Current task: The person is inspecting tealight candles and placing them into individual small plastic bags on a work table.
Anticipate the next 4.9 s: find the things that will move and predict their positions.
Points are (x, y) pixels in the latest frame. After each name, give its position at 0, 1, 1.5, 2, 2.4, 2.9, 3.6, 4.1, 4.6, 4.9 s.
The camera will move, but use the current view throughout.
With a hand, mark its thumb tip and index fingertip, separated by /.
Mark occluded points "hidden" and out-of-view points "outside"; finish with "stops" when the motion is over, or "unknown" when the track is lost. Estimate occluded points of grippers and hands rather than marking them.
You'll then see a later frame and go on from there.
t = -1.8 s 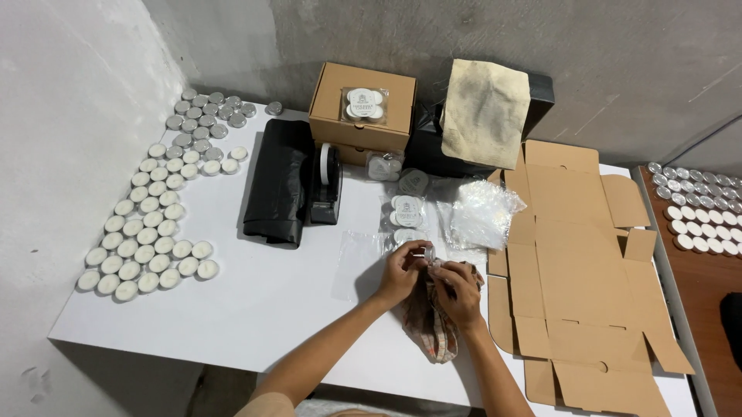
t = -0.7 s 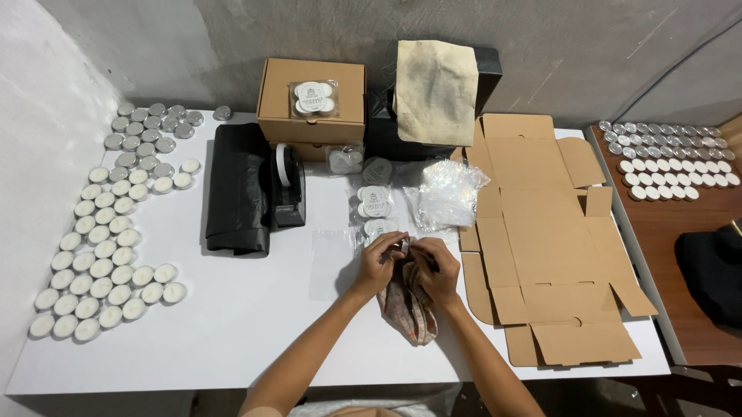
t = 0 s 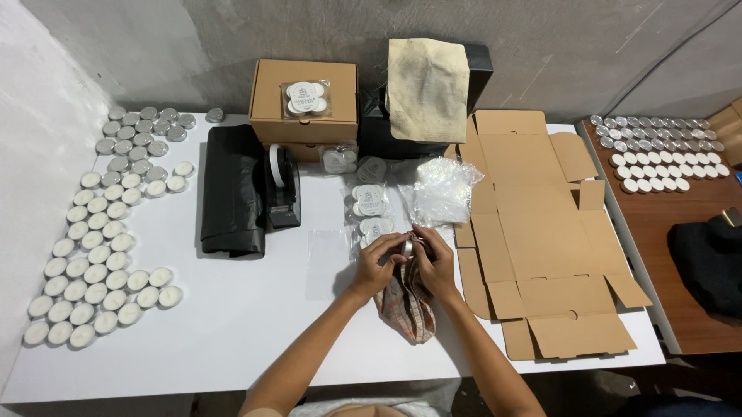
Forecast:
right hand: (415, 241)/(412, 225) (408, 250)/(397, 248) (411, 242)/(408, 240) (415, 239)/(413, 239) (412, 241)/(407, 231) (409, 244)/(401, 246) (399, 256)/(401, 256) (417, 244)/(411, 244) (401, 251)/(398, 248) (403, 250)/(405, 241)

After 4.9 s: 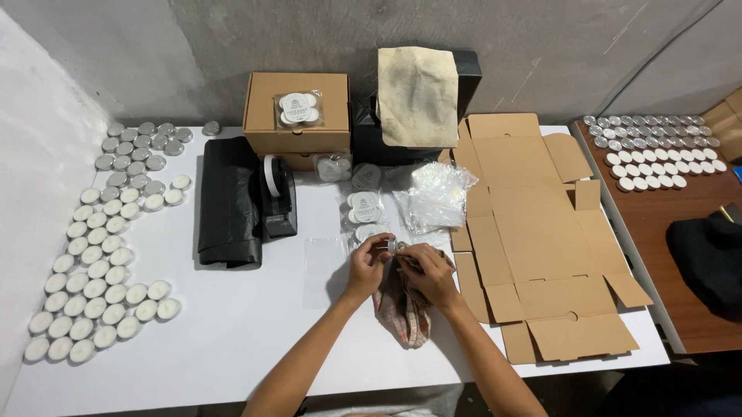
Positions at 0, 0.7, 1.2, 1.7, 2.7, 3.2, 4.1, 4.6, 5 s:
right hand: (397, 256)/(399, 247) (409, 244)/(408, 238) (400, 258)/(399, 248) (401, 255)/(399, 246) (397, 255)/(393, 255) (398, 254)/(397, 252) (406, 249)/(399, 251) (398, 259)/(397, 258) (411, 245)/(410, 245)

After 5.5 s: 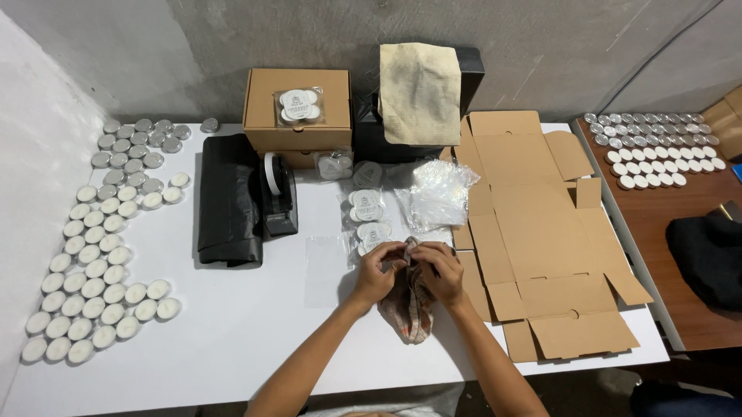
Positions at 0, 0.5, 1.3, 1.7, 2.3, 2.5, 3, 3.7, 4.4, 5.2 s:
left hand: (407, 258)/(407, 246) (401, 251)/(398, 239) (396, 248)/(395, 233) (403, 255)/(405, 241) (406, 257)/(407, 242) (401, 255)/(401, 240) (398, 249)/(396, 235) (403, 256)/(405, 241) (404, 256)/(405, 242) (398, 251)/(400, 238)
right hand: (415, 251)/(410, 255) (409, 244)/(411, 242) (400, 258)/(399, 254) (416, 241)/(420, 234) (411, 246)/(417, 235) (410, 249)/(420, 235) (405, 252)/(415, 248) (414, 248)/(418, 227) (415, 249)/(411, 245) (405, 255)/(408, 252)

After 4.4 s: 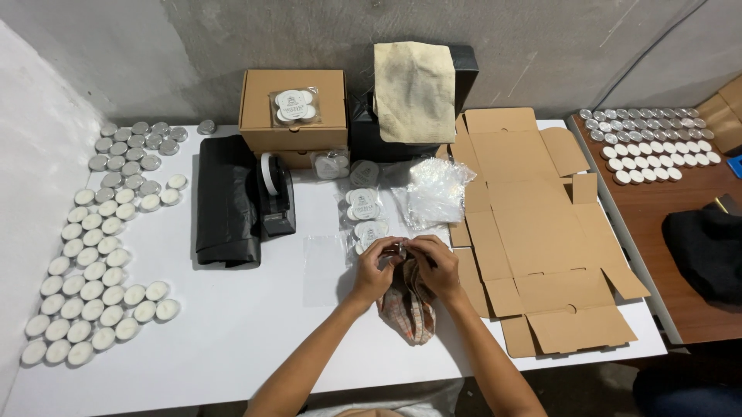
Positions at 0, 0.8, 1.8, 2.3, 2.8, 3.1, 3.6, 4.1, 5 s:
white tealight candle in metal cup: (402, 248) (396, 245) (394, 244) (404, 250) (395, 244) (390, 242) (394, 244) (396, 244) (349, 294)
plaid cloth rag: (407, 300) (408, 299) (408, 299) (407, 301) (403, 296) (403, 295) (403, 295) (408, 289) (419, 276)
left hand: (401, 253)/(401, 239) (394, 248)/(396, 234) (394, 246)/(397, 234) (401, 254)/(406, 242) (395, 248)/(395, 234) (390, 244)/(392, 233) (390, 248)/(397, 237) (402, 255)/(399, 230) (334, 310)/(330, 291)
right hand: (411, 245)/(406, 242) (401, 251)/(404, 248) (398, 258)/(396, 253) (411, 243)/(413, 230) (404, 246)/(401, 244) (396, 252)/(397, 252) (403, 247)/(404, 248) (414, 245)/(412, 239) (353, 308)/(345, 276)

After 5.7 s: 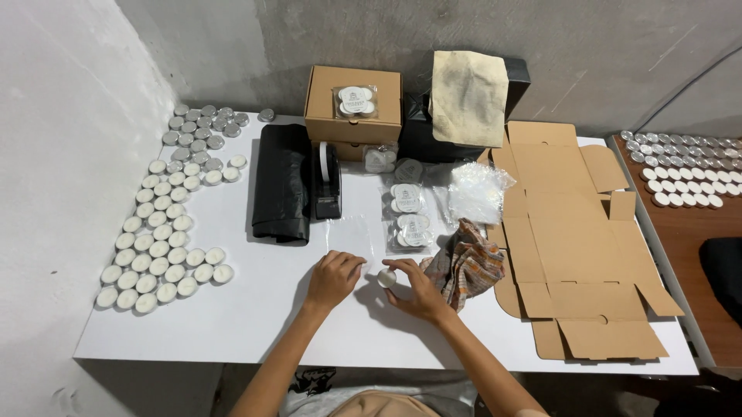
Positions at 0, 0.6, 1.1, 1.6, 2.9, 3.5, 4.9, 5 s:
white tealight candle in metal cup: (386, 278) (376, 280) (373, 277) (372, 261) (370, 245) (370, 237) stops
white tealight candle in metal cup: (182, 222) (182, 222) (182, 222) (182, 222) (182, 222) (182, 222) (206, 221) (208, 221)
small clear plastic bag: (349, 246) (362, 245) (364, 244) (364, 244) (358, 254) stops
left hand: (358, 266)/(361, 261) (360, 267)/(361, 263) (363, 263)/(362, 260) (357, 269)/(355, 266) (358, 275)/(345, 244) (359, 280)/(346, 245) (225, 225)/(195, 222) (228, 226)/(204, 217)
right hand: (387, 291)/(387, 260) (381, 291)/(381, 264) (378, 285)/(374, 275) (377, 285)/(376, 275) (371, 267)/(373, 259) (372, 264)/(370, 240) (369, 270)/(372, 241) (369, 270)/(371, 241)

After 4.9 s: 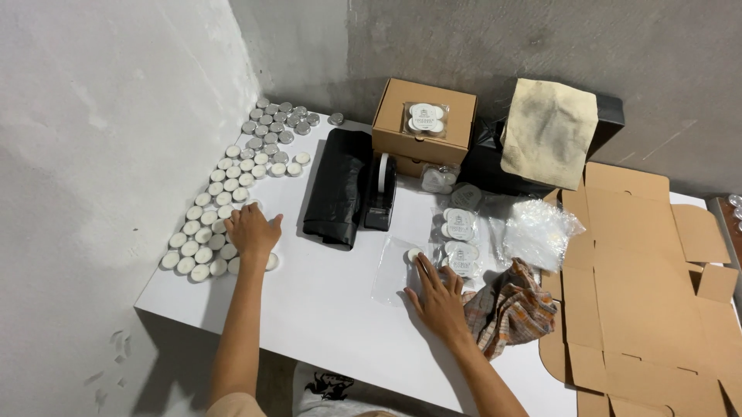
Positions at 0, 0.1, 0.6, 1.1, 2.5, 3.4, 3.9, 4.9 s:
white tealight candle in metal cup: (264, 210) (266, 210) (277, 210) (285, 211) (505, 265) (498, 263) (501, 268) (503, 271)
plaid cloth rag: (510, 309) (510, 309) (519, 306) (496, 313) (476, 311) stops
left hand: (280, 217)/(254, 209) (282, 219)/(263, 206) (280, 219)/(273, 207) (288, 216)/(276, 207) (488, 267)/(504, 256) (484, 265)/(495, 253) (489, 271)/(496, 261) (492, 280)/(496, 260)
right hand: (407, 289)/(416, 261) (407, 289)/(414, 261) (463, 273)/(464, 260) (518, 280)/(528, 264) (509, 268)/(501, 264) (496, 274)/(491, 272) (507, 271)/(505, 263) (512, 268)/(499, 266)

